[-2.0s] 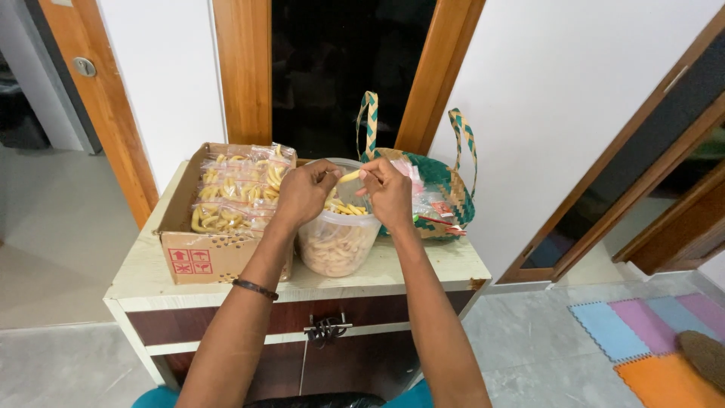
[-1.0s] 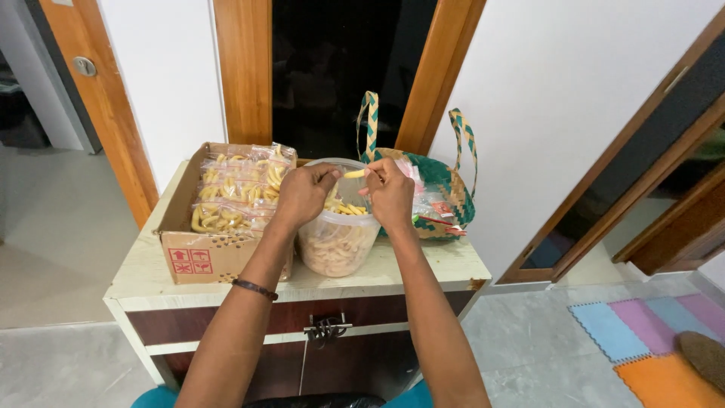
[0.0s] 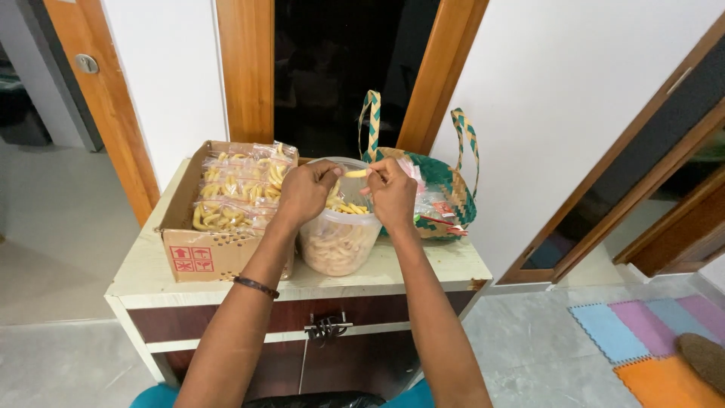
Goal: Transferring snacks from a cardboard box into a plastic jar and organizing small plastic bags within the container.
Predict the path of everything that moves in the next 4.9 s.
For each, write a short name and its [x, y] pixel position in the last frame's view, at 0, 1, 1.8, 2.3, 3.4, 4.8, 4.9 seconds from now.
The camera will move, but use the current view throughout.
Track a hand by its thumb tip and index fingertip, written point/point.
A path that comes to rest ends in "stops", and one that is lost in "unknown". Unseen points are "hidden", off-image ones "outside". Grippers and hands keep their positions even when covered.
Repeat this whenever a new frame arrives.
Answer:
small clear zip bag with snacks: [336, 189] [337, 189] [336, 183] [338, 182] [342, 185] [355, 176] [354, 177]
yellow snack stick: [357, 173] [355, 174] [353, 174] [347, 182] [345, 188] [362, 160] [361, 162]
left hand: [339, 171]/[346, 172] [338, 175]/[344, 177] [340, 171]/[347, 171] [340, 169]/[347, 171] [343, 177]/[344, 174] [356, 158]/[356, 157] [355, 160]/[356, 159]
right hand: [371, 172]/[367, 170] [369, 174]/[367, 171] [365, 173]/[365, 172] [355, 181]/[353, 178] [355, 187]/[354, 194] [368, 155]/[371, 151] [365, 152]/[367, 150]

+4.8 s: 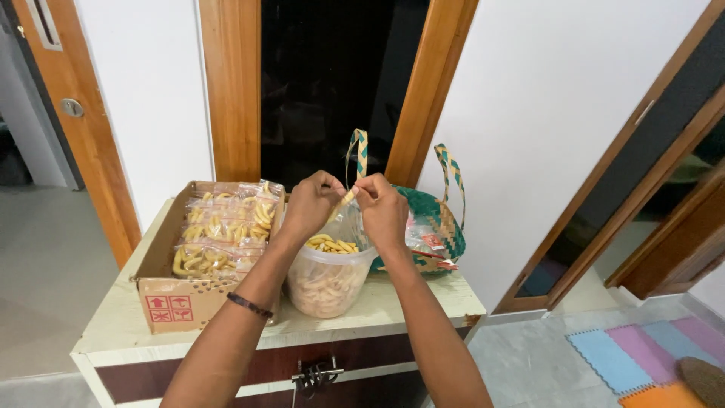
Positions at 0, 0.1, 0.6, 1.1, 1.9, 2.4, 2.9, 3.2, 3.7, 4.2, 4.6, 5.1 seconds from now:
right hand: [354, 191]/[357, 187] [352, 189]/[354, 186] [343, 200]/[343, 195] [346, 198]/[350, 188] [350, 203]/[349, 188] [353, 202]/[357, 192] [358, 201]/[361, 193] [359, 197]/[363, 188] [346, 204]/[349, 182] [346, 203]/[352, 180] [349, 203]/[345, 192] [348, 202]/[344, 196]

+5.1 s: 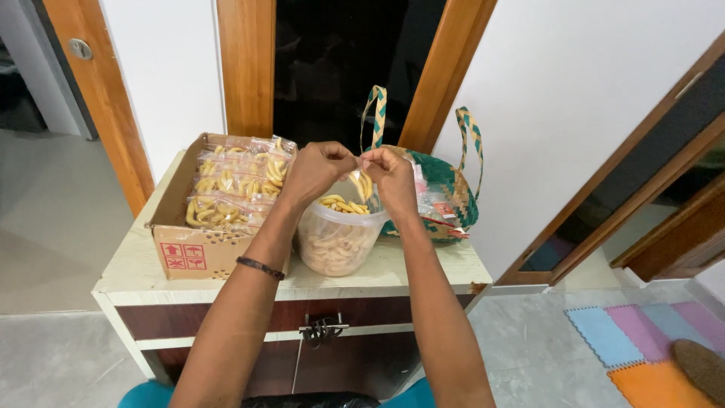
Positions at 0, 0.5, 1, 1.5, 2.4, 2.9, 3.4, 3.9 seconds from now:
small clear zip bag with snacks: [360, 181] [363, 183] [357, 185] [352, 181] [358, 165] [352, 164] [358, 165] [341, 157]
left hand: [359, 166]/[359, 167] [357, 166]/[357, 171] [349, 170]/[349, 171] [345, 163]/[347, 168] [356, 166]/[362, 160] [356, 173]/[362, 157] [355, 170]/[358, 158] [346, 161]/[347, 148]
right hand: [362, 163]/[358, 157] [361, 166]/[355, 157] [351, 171]/[348, 152] [356, 169]/[355, 164] [359, 168]/[362, 166] [356, 170]/[357, 165] [373, 169]/[372, 156] [345, 218]/[347, 226]

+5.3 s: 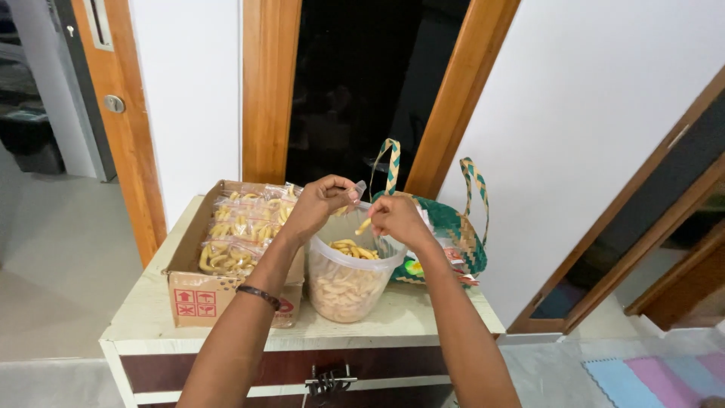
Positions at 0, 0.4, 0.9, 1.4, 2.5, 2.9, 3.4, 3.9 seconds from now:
curved yellow snack stick: [364, 226] [373, 199] [374, 196] [369, 198] [366, 200] [368, 196] [363, 204] [365, 206]
left hand: [358, 197]/[356, 187] [355, 199]/[355, 195] [356, 206]/[356, 201] stops
right hand: [372, 222]/[366, 218] [383, 202]/[388, 199] [383, 200]/[387, 200] [379, 204]/[384, 203] [377, 202]/[373, 195] [381, 198]/[379, 191] [374, 206]/[375, 204] [378, 207]/[375, 204]

